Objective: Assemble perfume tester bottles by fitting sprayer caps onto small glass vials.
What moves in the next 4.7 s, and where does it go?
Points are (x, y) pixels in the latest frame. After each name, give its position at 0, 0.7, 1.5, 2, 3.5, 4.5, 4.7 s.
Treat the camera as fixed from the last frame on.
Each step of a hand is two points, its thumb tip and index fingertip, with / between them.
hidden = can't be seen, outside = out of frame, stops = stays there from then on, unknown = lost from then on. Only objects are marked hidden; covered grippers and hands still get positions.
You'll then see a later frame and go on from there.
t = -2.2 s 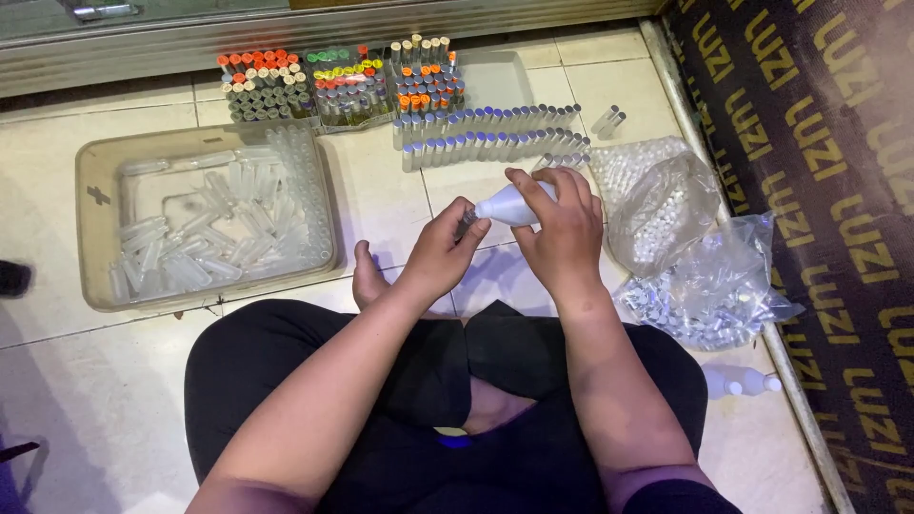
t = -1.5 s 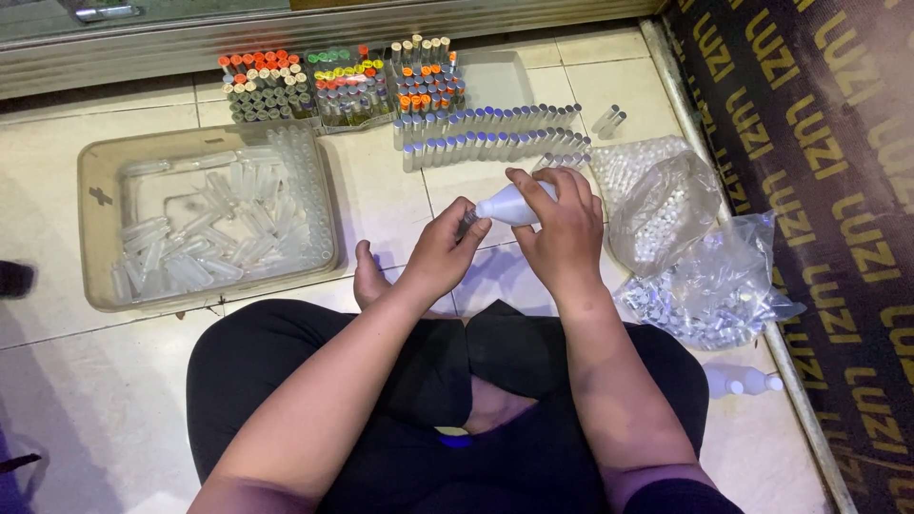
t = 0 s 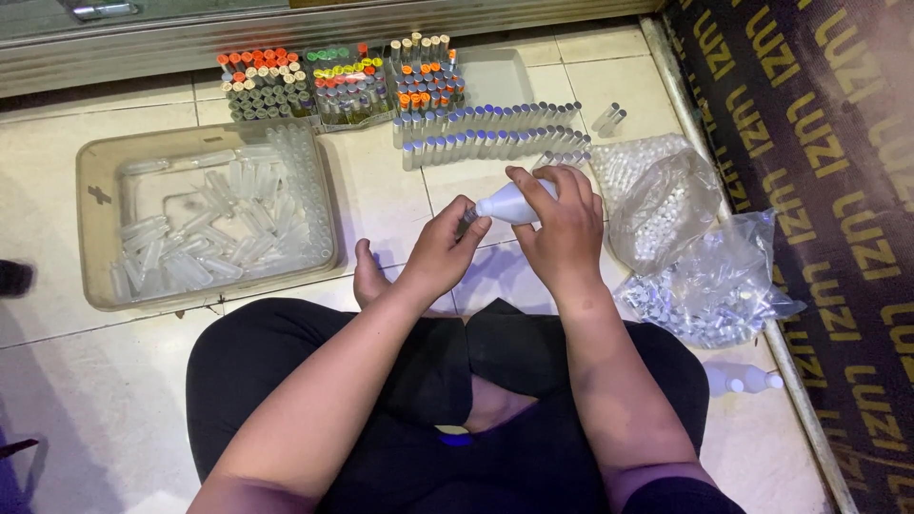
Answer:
white plastic squeeze bottle: (514, 203) (512, 208) (510, 215) (505, 223) stops
small clear glass vial: (466, 221) (467, 217) (462, 215) (466, 218) (500, 255) (485, 244) (485, 242)
left hand: (486, 217)/(477, 229) (486, 214)/(480, 225) (477, 215)/(478, 218) (484, 219)/(483, 215) (519, 262)/(517, 257) (503, 250)/(503, 245) (504, 248)/(502, 244)
right hand: (524, 216)/(510, 173) (498, 229)/(500, 177) (492, 229)/(505, 206) (484, 238)/(501, 209) (636, 244)/(640, 239) (642, 250)/(642, 254) (639, 253)/(642, 253)

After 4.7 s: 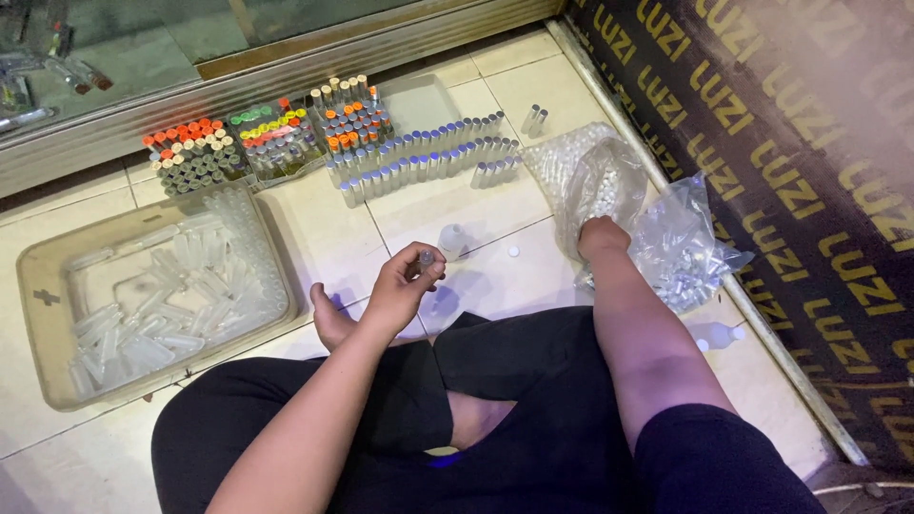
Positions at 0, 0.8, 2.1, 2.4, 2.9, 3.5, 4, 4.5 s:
small clear glass vial: (424, 263) (423, 259) (441, 284) (444, 289) (438, 288) (445, 292) (434, 292) (419, 277)
small white sprayer insert: hidden (576, 184) hidden hidden hidden (452, 286) (443, 273) (435, 260)
left hand: (443, 264)/(441, 260) (442, 264)/(439, 258) (458, 291)/(451, 294) (457, 299)/(449, 302) (451, 295)/(444, 298) (454, 300)/(448, 302) (436, 299)/(434, 297) (434, 277)/(428, 277)
right hand: (587, 239)/(591, 238) (574, 184)/(573, 174) (452, 281)/(459, 283) (452, 286)/(462, 287) (448, 288)/(455, 287) (464, 287)/(467, 290) (442, 284)/(452, 289) (460, 248)/(457, 254)

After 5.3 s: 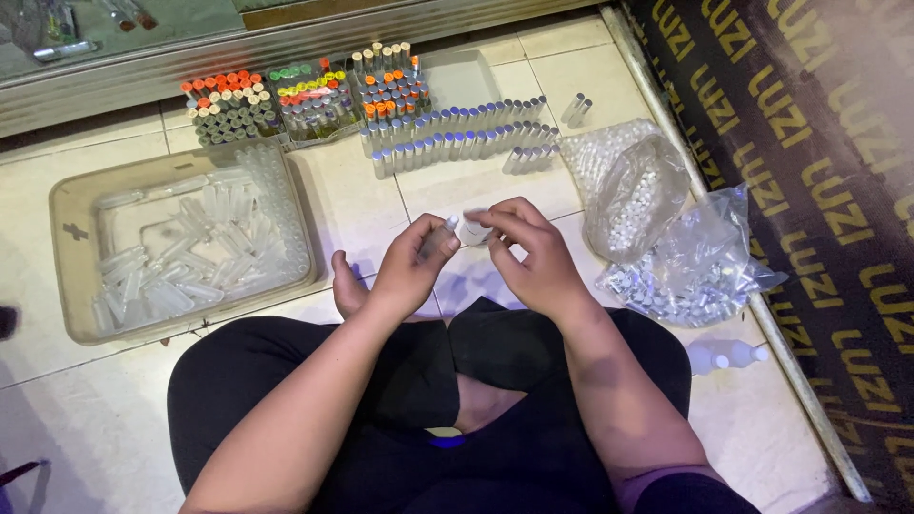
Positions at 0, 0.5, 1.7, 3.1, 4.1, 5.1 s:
small clear glass vial: (437, 240) (445, 246) (453, 252) (441, 242) (443, 243) (430, 230)
small white sprayer insert: (451, 223) (461, 230) (467, 238) (455, 228) (457, 227) (441, 214)
left hand: (456, 239)/(454, 238) (466, 246)/(468, 242) (473, 252)/(475, 245) (460, 242)/(460, 239) (463, 244)/(463, 242) (443, 233)/(445, 232)
right hand: (494, 239)/(472, 217) (503, 249)/(469, 221) (499, 255)/(457, 218) (508, 255)/(456, 216) (507, 247)/(458, 219) (549, 243)/(517, 223)

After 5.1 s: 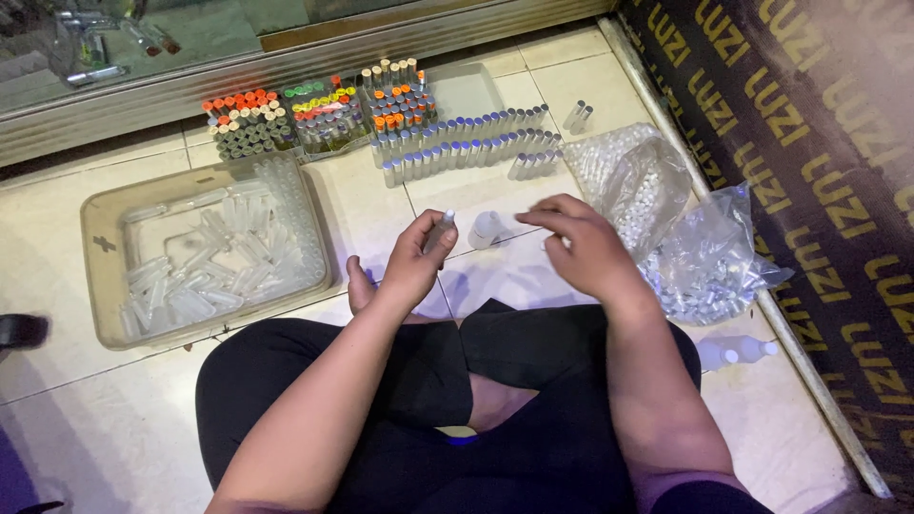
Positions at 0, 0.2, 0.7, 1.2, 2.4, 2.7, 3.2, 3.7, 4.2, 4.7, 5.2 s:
small clear glass vial: (440, 231) (444, 234) (451, 248) (451, 251) (564, 275) (555, 278) (526, 278) (482, 282) (466, 284) stops
small white sprayer insert: (450, 216) (454, 219) (460, 237) (458, 242) (573, 272) (562, 274) (535, 273) (490, 274) (473, 278) (470, 274) (471, 268)
left hand: (452, 234)/(454, 232) (459, 236)/(459, 231) (466, 254)/(466, 245) (468, 259)/(462, 245) (582, 287)/(580, 275) (573, 288)/(570, 278) (546, 289)/(543, 278) (502, 291)/(496, 276) (490, 295)/(482, 280) (485, 290)/(477, 276) (478, 287)/(472, 275)
right hand: (555, 240)/(523, 222) (569, 266)/(564, 251) (544, 320)/(572, 318) (552, 342)/(563, 333) (701, 264)/(709, 259) (692, 263)/(698, 264) (703, 261)/(706, 268) (715, 274)/(714, 278) (699, 280)/(719, 270) (687, 311)/(697, 306) (721, 230)/(726, 252)

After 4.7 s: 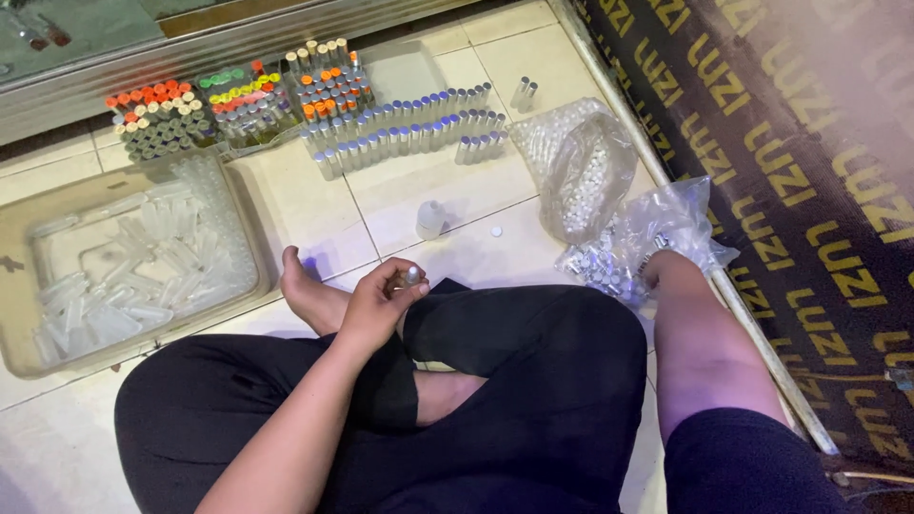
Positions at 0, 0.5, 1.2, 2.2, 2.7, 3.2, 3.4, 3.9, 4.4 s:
silver metal cap: hidden (674, 215) (421, 270) (420, 279) stops
right hand: (645, 287)/(655, 281) (665, 209)/(672, 230) (423, 279)/(420, 256) (424, 285)/(420, 271) (427, 283)/(420, 271) (425, 261)/(422, 276) (424, 284)/(422, 276) (424, 279)/(420, 278) (423, 287)/(418, 271)

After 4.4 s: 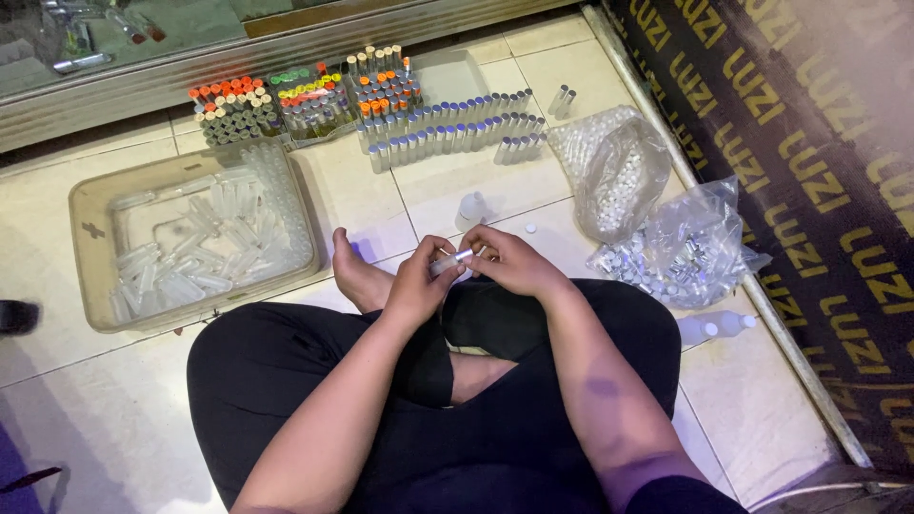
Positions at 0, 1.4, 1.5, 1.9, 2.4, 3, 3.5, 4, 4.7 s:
small clear glass vial: (444, 264) (445, 265) (444, 266) (446, 265) (446, 262) (449, 264) (453, 256) (469, 275) (461, 248)
silver metal cap: (464, 254) (461, 260) (461, 259) (461, 258) (460, 254) (467, 257) hidden hidden (487, 238)
left hand: (460, 268)/(451, 251) (463, 270)/(451, 257) (461, 271)/(450, 256) (457, 272)/(450, 256) (460, 268)/(449, 255) (465, 272)/(450, 262) (479, 294)/(447, 242) (500, 331)/(472, 252) (313, 193)/(360, 181)
right hand: (466, 261)/(462, 247) (468, 255)/(468, 272) (468, 255)/(467, 270) (461, 259)/(460, 270) (459, 252)/(460, 270) (463, 255)/(461, 267) (460, 245)/(456, 251) (466, 264)/(471, 269) (469, 236)/(467, 236)

